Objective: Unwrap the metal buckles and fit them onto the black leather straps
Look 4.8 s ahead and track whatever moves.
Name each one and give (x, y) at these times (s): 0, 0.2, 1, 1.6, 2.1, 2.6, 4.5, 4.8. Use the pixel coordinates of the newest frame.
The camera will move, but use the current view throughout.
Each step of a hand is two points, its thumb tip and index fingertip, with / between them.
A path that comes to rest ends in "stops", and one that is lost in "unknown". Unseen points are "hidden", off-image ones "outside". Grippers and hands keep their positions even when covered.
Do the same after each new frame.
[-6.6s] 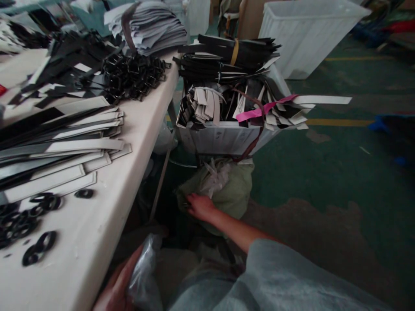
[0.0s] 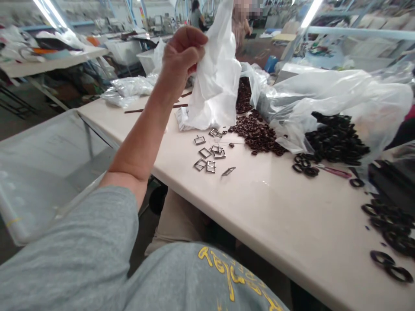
white tissue buckle wrapper: (215, 78) (211, 91) (216, 189) (203, 186) (229, 199) (253, 202) (226, 226) (240, 226)
left hand: (205, 61)/(205, 53) (203, 73)/(201, 65) unknown

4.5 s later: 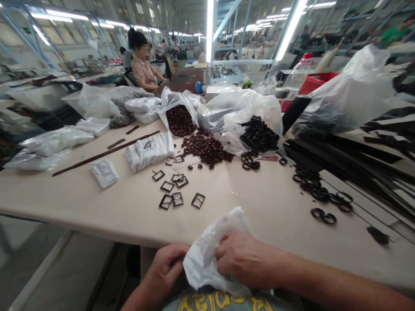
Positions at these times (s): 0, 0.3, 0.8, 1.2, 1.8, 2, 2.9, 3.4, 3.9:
white tissue buckle wrapper: (214, 251) (223, 246) (214, 237) (219, 237) (207, 253) (219, 254) stops
white tissue buckle wrapper: (104, 173) (104, 173) (104, 173) (101, 169) (121, 169) (175, 152) (224, 173) (220, 169) (227, 171)
right hand: (225, 272)/(232, 277) (225, 255)/(228, 257) (228, 238)/(227, 246) (206, 261)/(201, 270) (222, 258)/(201, 251) (214, 201)/(203, 184) (225, 169)/(223, 168) (231, 166)/(224, 168) (228, 167)/(224, 155)

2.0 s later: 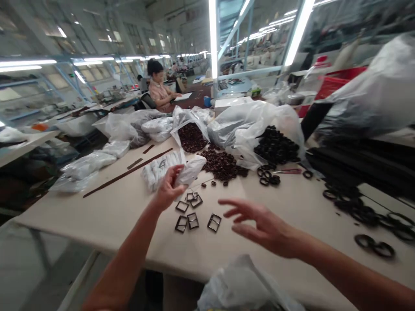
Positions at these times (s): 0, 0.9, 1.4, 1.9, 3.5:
white tissue buckle wrapper: (190, 170) (242, 193) (238, 188) (245, 192) (200, 263)
left hand: (186, 186)/(182, 166) (250, 187)/(241, 186) (238, 168)/(228, 173) (247, 177)/(245, 183) (216, 266)/(220, 246)
right hand: (234, 229)/(221, 207) (243, 189)/(241, 186) (249, 184)/(242, 186) (246, 188)/(240, 174) (247, 227)/(246, 211)

